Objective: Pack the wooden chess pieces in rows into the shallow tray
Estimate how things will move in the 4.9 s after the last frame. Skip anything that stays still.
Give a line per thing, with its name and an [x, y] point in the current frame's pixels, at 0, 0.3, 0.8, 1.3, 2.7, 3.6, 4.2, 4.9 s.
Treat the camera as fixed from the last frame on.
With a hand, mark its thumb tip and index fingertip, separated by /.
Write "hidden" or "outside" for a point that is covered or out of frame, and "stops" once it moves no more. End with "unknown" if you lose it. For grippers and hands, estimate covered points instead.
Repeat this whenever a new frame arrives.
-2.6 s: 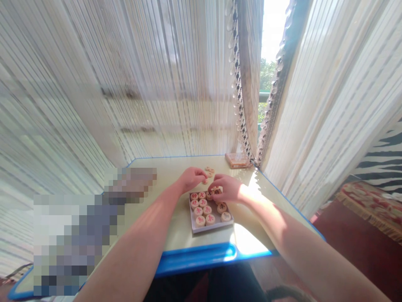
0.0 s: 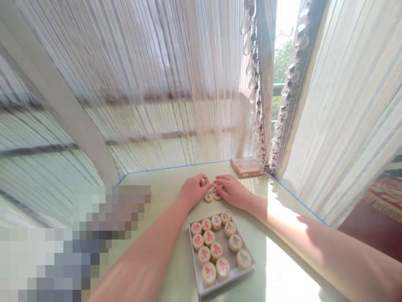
round wooden chess piece: [212, 184] [212, 184] [212, 185] [213, 182] [222, 227] stops
left hand: [213, 185]/[207, 182] [217, 189]/[214, 184] [213, 186]/[212, 187] [214, 184]/[214, 186] [202, 209]/[204, 218] [207, 211]/[205, 219] [206, 214]/[207, 217] [206, 216]/[208, 218]
right hand: [217, 188]/[212, 183] [217, 190]/[212, 183] [217, 190]/[213, 185] [218, 189]/[215, 183] [227, 241]/[221, 230] [226, 237]/[223, 234] [227, 241]/[222, 236] [227, 242]/[224, 237]

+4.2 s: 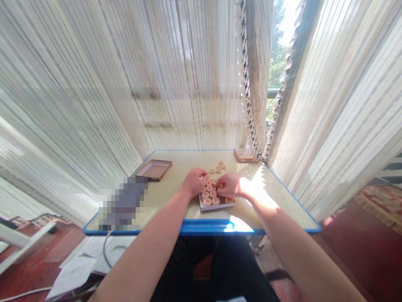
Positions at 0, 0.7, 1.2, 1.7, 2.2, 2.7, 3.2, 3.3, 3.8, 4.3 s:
left hand: [208, 176]/[209, 179] [208, 177]/[209, 179] [208, 178]/[209, 178] [208, 179]/[210, 178] [204, 181]/[209, 178] [207, 182]/[211, 180] [202, 176]/[204, 175] [201, 173]/[203, 172] [219, 160]/[220, 158] [216, 160]/[219, 160]
right hand: [219, 191]/[217, 190] [219, 191]/[218, 190] [221, 187]/[218, 187] [218, 190]/[217, 189] [217, 187]/[216, 186] [217, 187]/[212, 188] [229, 171]/[224, 170] [230, 173]/[229, 172] [224, 166]/[222, 165] [226, 168]/[223, 165]

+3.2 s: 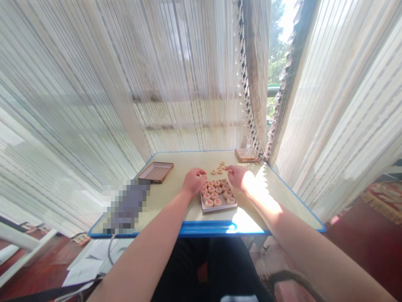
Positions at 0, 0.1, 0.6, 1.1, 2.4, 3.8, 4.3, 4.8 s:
round wooden chess piece: hidden hidden [224, 165] [224, 165] [227, 167] [226, 166] [221, 175] [219, 184]
left hand: [203, 178]/[206, 176] [203, 175]/[205, 173] [221, 161]/[221, 159] [218, 161]/[221, 161] [217, 165]/[219, 163] [217, 166]/[216, 164] [213, 157]/[214, 155] [212, 171]/[212, 172]
right hand: [231, 173]/[226, 171] [232, 174]/[231, 173] [226, 167]/[224, 166] [228, 169]/[225, 166] [227, 169]/[226, 168] [228, 170]/[225, 168] [223, 182]/[220, 178] [220, 188]/[220, 185]

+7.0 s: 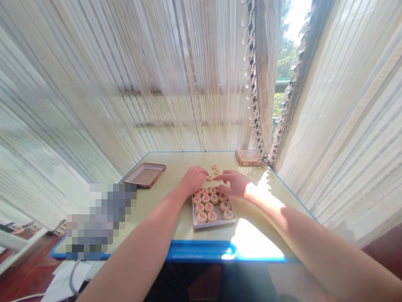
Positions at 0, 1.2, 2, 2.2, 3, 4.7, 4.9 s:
round wooden chess piece: hidden [224, 175] [218, 175] [216, 175] [218, 205] stops
left hand: [204, 175]/[209, 176] [199, 192]/[206, 187] [215, 178]/[216, 180] [214, 180]/[215, 181] [208, 175]/[214, 173] stops
right hand: [222, 186]/[213, 180] [225, 179]/[223, 179] [216, 180]/[217, 175] [215, 181]/[214, 176] [218, 211]/[217, 207] stops

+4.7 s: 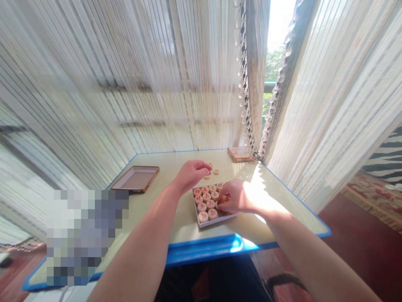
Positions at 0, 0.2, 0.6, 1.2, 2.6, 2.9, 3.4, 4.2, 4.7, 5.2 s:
round wooden chess piece: [216, 172] [216, 172] [216, 172] [220, 177] [218, 178] [228, 198] [223, 202] [223, 205] [222, 205] [219, 207]
left hand: [208, 173]/[212, 172] [208, 172]/[212, 173] [204, 176]/[210, 172] [206, 174]/[207, 173] [212, 181]/[216, 177] [210, 199]/[216, 193] [214, 207]/[221, 202] [215, 206]/[221, 204] [215, 205]/[219, 203] [194, 163]/[198, 161]
right hand: [221, 205]/[221, 204] [221, 205]/[220, 203] [225, 178]/[220, 176] [220, 176]/[219, 175] [220, 182]/[219, 179] [230, 199]/[226, 192] [223, 205]/[220, 201] [224, 207]/[221, 208] [222, 208]/[220, 206] [226, 208]/[221, 198]

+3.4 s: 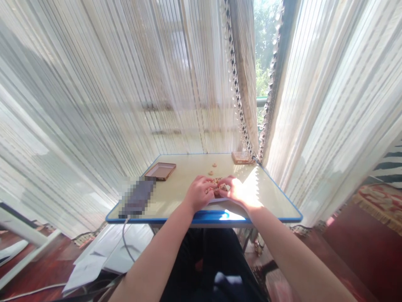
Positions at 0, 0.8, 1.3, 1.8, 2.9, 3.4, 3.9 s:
left hand: [212, 190]/[217, 188] [213, 190]/[218, 190] [213, 189]/[216, 189] [200, 160]/[204, 159] [209, 164]/[211, 164] [208, 164]/[210, 165] [201, 167]/[207, 165]
right hand: [218, 190]/[217, 187] [219, 191]/[217, 192] [217, 191]/[217, 190] [221, 192]/[218, 186] [211, 171]/[212, 172] [211, 171]/[211, 170] [212, 169]/[209, 168]

